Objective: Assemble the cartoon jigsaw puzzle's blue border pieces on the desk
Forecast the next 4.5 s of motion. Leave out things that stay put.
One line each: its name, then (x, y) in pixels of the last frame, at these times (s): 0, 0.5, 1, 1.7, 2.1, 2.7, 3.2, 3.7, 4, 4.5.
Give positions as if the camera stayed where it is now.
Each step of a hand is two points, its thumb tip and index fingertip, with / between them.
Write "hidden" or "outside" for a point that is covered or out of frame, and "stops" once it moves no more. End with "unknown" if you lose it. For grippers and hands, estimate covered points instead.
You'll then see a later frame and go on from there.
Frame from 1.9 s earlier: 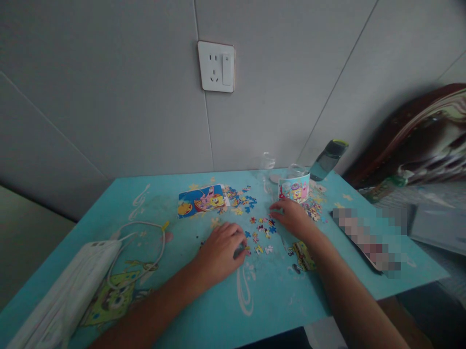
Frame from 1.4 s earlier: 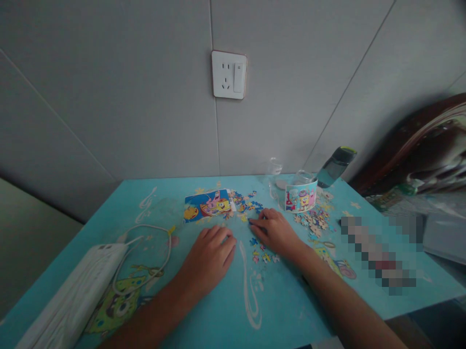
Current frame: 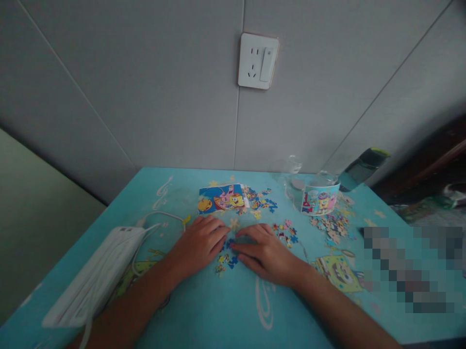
cartoon picture card: (223, 198) (223, 198) (223, 198) (223, 198) (223, 198) (223, 198) (223, 198) (223, 198) (213, 197) (211, 206)
left hand: (225, 237)/(231, 232) (228, 243)/(232, 243) (228, 243)/(233, 240) (228, 246)/(229, 247) (229, 244)/(228, 245) (229, 244)/(226, 246) (229, 245)/(229, 246) (223, 226)/(224, 209) (214, 220)/(214, 205) (204, 220)/(204, 215)
right hand: (243, 255)/(233, 246) (265, 225)/(257, 217) (244, 244)/(232, 235) (252, 233)/(247, 226) (259, 228)/(253, 223) (269, 224)/(265, 223) (257, 225)/(255, 225) (254, 229)/(255, 232) (245, 220)/(241, 216) (241, 212)/(235, 205)

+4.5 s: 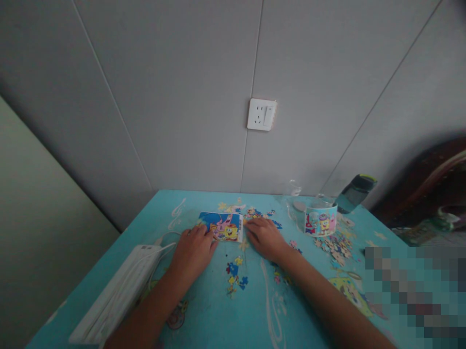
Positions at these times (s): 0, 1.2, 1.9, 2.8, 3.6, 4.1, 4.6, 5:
cartoon picture card: (220, 227) (216, 218) (215, 217) (210, 229) stops
white power strip: (120, 290) (120, 290) (120, 290) (120, 290) (120, 289) (116, 279) stops
blue puzzle piece: hidden hidden hidden hidden hidden (260, 232) (255, 246) (260, 252)
left hand: (215, 241)/(214, 235) (217, 230)/(221, 221) (213, 230)/(219, 220) (216, 245)/(216, 232) (157, 272)/(158, 249) (194, 259)/(200, 242) (253, 251)/(260, 239) (251, 258)/(259, 252)
right hand: (249, 233)/(243, 226) (243, 242)/(241, 239) (234, 222)/(232, 220) (244, 230)/(239, 231) (247, 222)/(239, 222) (261, 232)/(257, 229) (256, 247)/(254, 248) (265, 250)/(263, 241)

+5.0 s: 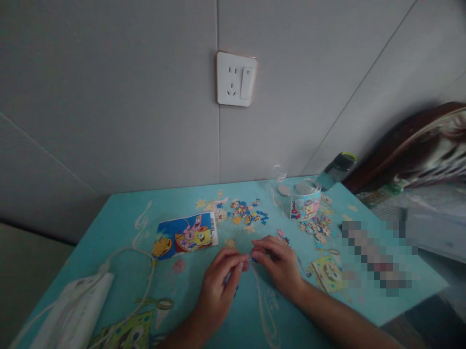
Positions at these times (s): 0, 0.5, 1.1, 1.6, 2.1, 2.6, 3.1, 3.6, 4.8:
blue puzzle piece: (249, 257) (256, 265) (242, 259) (250, 269) (235, 260) (221, 249) (237, 260) (296, 249) hidden
dark blue puzzle piece: (256, 259) (253, 258) (286, 231) (290, 249) hidden hidden hidden hidden hidden
blue puzzle piece: hidden hidden (268, 260) (268, 260) (265, 259) (237, 272) stops
left hand: (239, 266)/(248, 258) (251, 271)/(257, 269) (237, 263)/(240, 258) (244, 272)/(248, 263) (231, 259)/(235, 248) (217, 247)/(222, 240) (234, 260)/(236, 255) (215, 250)/(219, 244) (223, 250)/(222, 249)
right hand: (254, 254)/(252, 244) (256, 257)/(249, 253) (289, 232)/(284, 227) (294, 247)/(289, 244) (269, 257)/(265, 253) (241, 265)/(238, 268) (242, 264)/(236, 258) (300, 251)/(297, 249) (252, 225)/(251, 221)

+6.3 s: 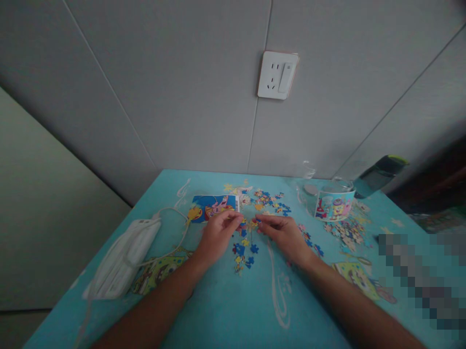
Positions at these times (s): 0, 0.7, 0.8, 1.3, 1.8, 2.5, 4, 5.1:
yellow patterned puzzle piece: hidden hidden hidden hidden hidden (266, 218) hidden (261, 227)
left hand: (242, 217)/(244, 218) (235, 229)/(237, 229) (235, 230)/(237, 231) (236, 230)/(240, 227) (246, 249)/(259, 243) (248, 246)/(257, 241) (248, 251)/(252, 236) (248, 240)/(253, 232)
right hand: (258, 225)/(253, 218) (258, 232)/(252, 229) (258, 233)/(252, 231) (262, 222)/(262, 217) (267, 219)/(266, 223) (270, 216)/(266, 215) (262, 215)/(258, 211) (267, 223)/(263, 223)

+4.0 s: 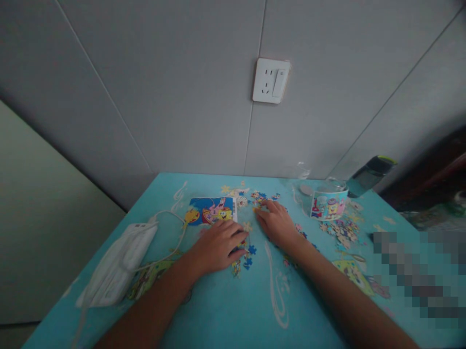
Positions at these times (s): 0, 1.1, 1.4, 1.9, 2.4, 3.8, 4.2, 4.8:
yellow patterned puzzle piece: hidden (258, 228) (267, 220) (273, 220) hidden hidden hidden hidden
red and blue puzzle piece: hidden hidden hidden hidden (275, 208) (254, 224) (264, 241) (264, 241)
left hand: (246, 252)/(250, 237) (245, 241)/(250, 233) (254, 254)/(262, 238) (258, 259)/(263, 239) (249, 251)/(255, 245) (247, 253)/(251, 250) (246, 250)/(252, 245) (246, 249)/(253, 237)
right hand: (260, 217)/(255, 212) (264, 224)/(260, 224) (271, 221)/(264, 218) (277, 222)/(274, 220) (281, 212)/(278, 211) (265, 233)/(257, 225) (278, 221)/(268, 217) (289, 214)/(283, 213)

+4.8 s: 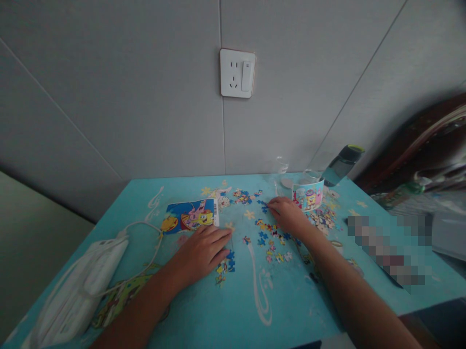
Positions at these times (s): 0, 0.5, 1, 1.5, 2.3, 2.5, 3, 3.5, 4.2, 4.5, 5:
blue puzzle piece: (266, 208) (244, 219) (239, 221) (234, 228) stops
left hand: (228, 251)/(236, 238) (228, 251)/(235, 240) (228, 248)/(231, 243) (227, 247)/(234, 235) (228, 252)/(236, 235) (228, 251)/(237, 235) (228, 249)/(236, 237) (224, 243)/(234, 236) stops
right hand: (271, 209)/(266, 209) (247, 224)/(242, 225) (271, 213)/(265, 213) (248, 232)/(235, 228) (266, 249)/(246, 243) (272, 243)/(255, 239) (269, 211)/(255, 202) (269, 205)/(255, 194) (263, 209)/(261, 207) (260, 210)/(259, 212) (267, 205)/(266, 207)

